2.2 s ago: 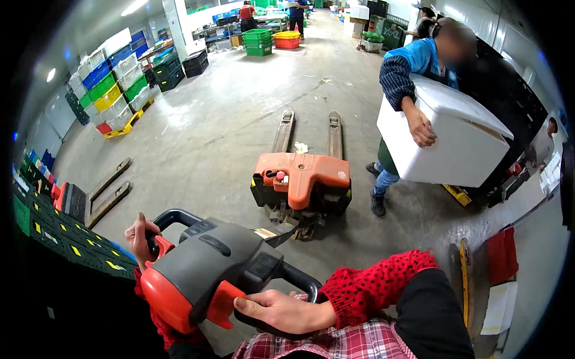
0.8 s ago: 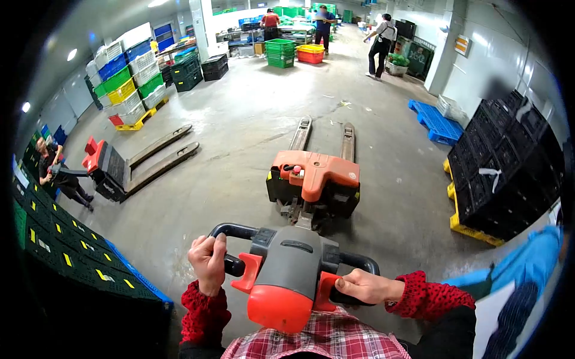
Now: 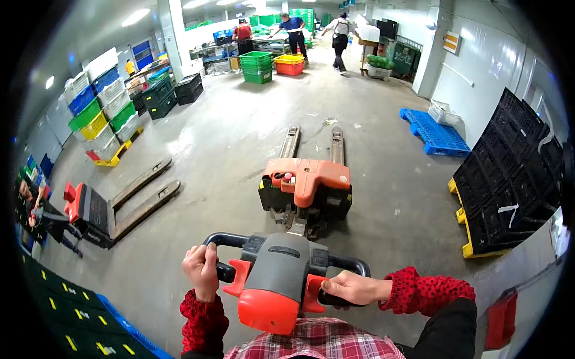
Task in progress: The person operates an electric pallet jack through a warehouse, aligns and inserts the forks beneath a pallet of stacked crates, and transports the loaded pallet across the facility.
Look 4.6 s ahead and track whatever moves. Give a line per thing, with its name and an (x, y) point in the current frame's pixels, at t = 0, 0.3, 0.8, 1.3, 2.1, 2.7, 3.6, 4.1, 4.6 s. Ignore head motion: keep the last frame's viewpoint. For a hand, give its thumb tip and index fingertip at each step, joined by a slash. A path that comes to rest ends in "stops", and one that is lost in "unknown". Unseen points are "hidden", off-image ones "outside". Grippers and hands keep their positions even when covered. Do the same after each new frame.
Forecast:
orange electric pallet jack: (305, 193) (315, 141) (325, 99) (320, 75) (320, 56) (316, 49) (322, 43) (323, 40) (327, 38)
left hand: (212, 243)/(213, 258) (252, 174)/(248, 188) (287, 127)/(283, 134) (308, 92)/(305, 94) (302, 64)/(299, 66) (302, 53)/(300, 55) (315, 48)/(313, 48) (318, 45)/(314, 45) (324, 43)/(319, 43)
right hand: (322, 280)/(334, 297) (340, 192)/(350, 217) (352, 132)/(361, 151) (354, 94)/(362, 105) (335, 67)/(342, 74) (329, 57)/(333, 64) (337, 50)/(340, 56) (338, 45)/(341, 50) (341, 43)/(346, 47)

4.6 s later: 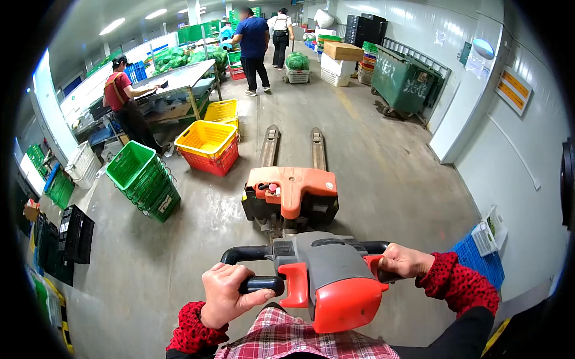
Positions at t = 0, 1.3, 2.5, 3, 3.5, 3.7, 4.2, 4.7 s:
orange electric pallet jack: (290, 201) (305, 94) (315, 60) (316, 51) (316, 46) (315, 44) (310, 40) (306, 37)
left hand: (275, 294)/(248, 283) (241, 113)/(234, 120) (279, 66)/(275, 69) (302, 59)/(298, 60) (310, 52)/(306, 53) (304, 51)/(301, 52) (299, 45)/(297, 45) (301, 40)/(298, 41)
right hand: (379, 263)/(390, 271) (312, 110)/(324, 131) (320, 66)/(328, 77) (336, 59)/(343, 67) (336, 53)/(342, 59) (330, 49)/(336, 55) (323, 44)/(328, 49) (321, 40)/(326, 44)

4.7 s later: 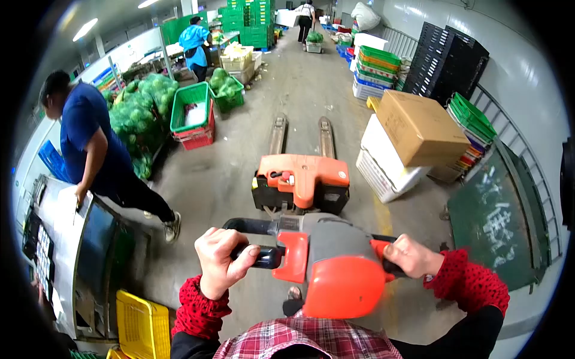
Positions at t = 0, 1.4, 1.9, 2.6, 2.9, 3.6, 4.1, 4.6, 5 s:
orange electric pallet jack: (301, 188) (314, 53) (311, 45) (315, 38) (314, 35) (315, 28) (312, 27) stops
left hand: (259, 249)/(241, 248) (284, 66)/(280, 68) (301, 55)/(297, 56) (316, 47)/(312, 47) (315, 43)/(312, 43) (309, 36)/(307, 36) (314, 33)/(311, 33) (308, 30)/(305, 30) (307, 29)/(305, 29)
right hand: (385, 246)/(398, 263) (329, 67)/(336, 77) (336, 61)/(340, 65) (342, 51)/(347, 56) (338, 47)/(341, 52) (330, 37)/(331, 41) (332, 35)/(334, 39) (325, 31)/(326, 35) (323, 30)/(324, 33)

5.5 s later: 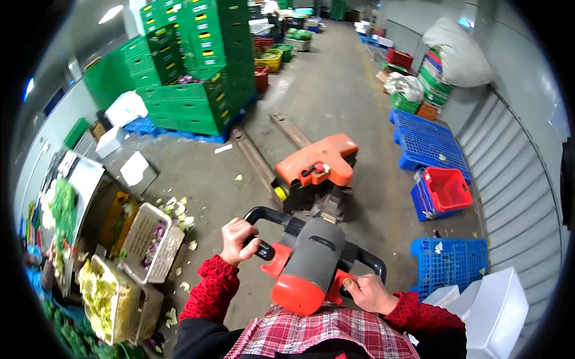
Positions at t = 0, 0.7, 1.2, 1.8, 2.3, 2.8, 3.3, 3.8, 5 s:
orange electric pallet jack: (317, 176) (296, 173) (342, 109) (349, 86) (336, 69) (333, 54) (335, 46) (336, 49) (320, 50)
left hand: (259, 241)/(253, 236) (282, 240)/(275, 240) (368, 156)/(360, 156) (408, 105)/(400, 100) (385, 74)/(378, 71) (361, 67)/(358, 64) (354, 62)/(353, 62) (353, 62)/(352, 64) (339, 69)/(341, 73)
right hand: (345, 279)/(353, 285) (363, 262)/(361, 262) (420, 152)/(417, 160) (418, 90)/(418, 98) (383, 62)/(383, 67) (359, 56)/(357, 60) (357, 52)/(355, 57) (355, 53)/(353, 59) (358, 63)/(341, 59)

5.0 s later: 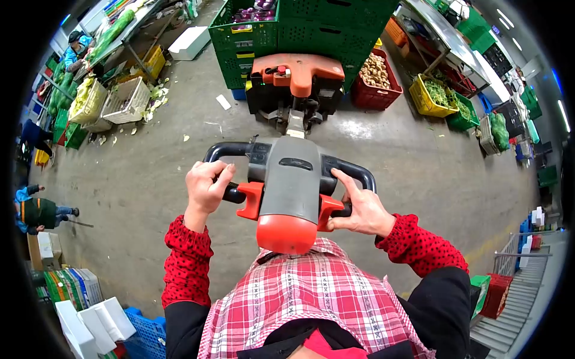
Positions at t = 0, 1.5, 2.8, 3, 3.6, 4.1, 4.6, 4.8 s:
orange electric pallet jack: (296, 91) (252, 63) (234, 62) (236, 61) (234, 56) (236, 67) (297, 75) (306, 77)
left hand: (233, 167)/(227, 177) (178, 154)/(178, 155) (168, 132)/(169, 136) (167, 126)/(169, 131) (168, 121)/(169, 128) (215, 181)/(206, 185) (291, 237)/(260, 221) (291, 234)/(258, 221)
right hand: (328, 228)/(340, 170) (276, 245)/(297, 173) (249, 232)/(278, 160) (241, 229)/(273, 158) (242, 222)/(275, 154) (323, 233)/(333, 177) (382, 234)/(376, 184) (379, 235)/(375, 184)

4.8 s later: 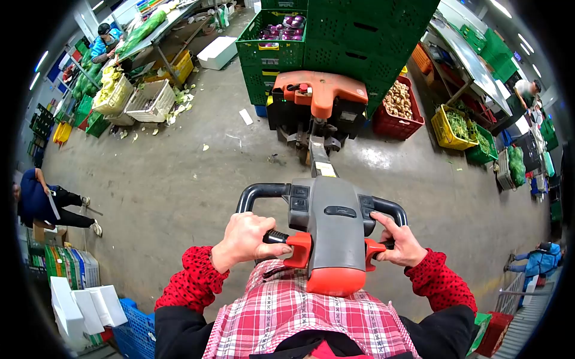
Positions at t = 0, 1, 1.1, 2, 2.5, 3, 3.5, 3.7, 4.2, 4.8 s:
orange electric pallet jack: (318, 107) (314, 106) (313, 107) (391, 94) (390, 91) (388, 92) (375, 85) (353, 80) (307, 68) (281, 73)
blue pallet of stacked green crates: (327, 39) (327, 39) (327, 39) (327, 39) (327, 39) (327, 39) (327, 39) (327, 39) outside outside
left hand: (289, 252)/(261, 237) (288, 250)/(259, 236) (286, 251)/(257, 237) (313, 227)/(300, 219) (310, 225)/(300, 217) (307, 224)/(296, 216) (306, 228)/(282, 214) (287, 230)/(265, 211) (233, 217)/(218, 195) (201, 196)/(197, 178)
right hand: (373, 262)/(375, 213) (369, 270)/(376, 218) (368, 271)/(375, 219) (398, 258)/(405, 233) (399, 256)/(405, 234) (397, 257)/(404, 237) (389, 259)/(398, 235) (375, 260)/(387, 236) (328, 269)/(346, 244) (280, 262)/(302, 240)

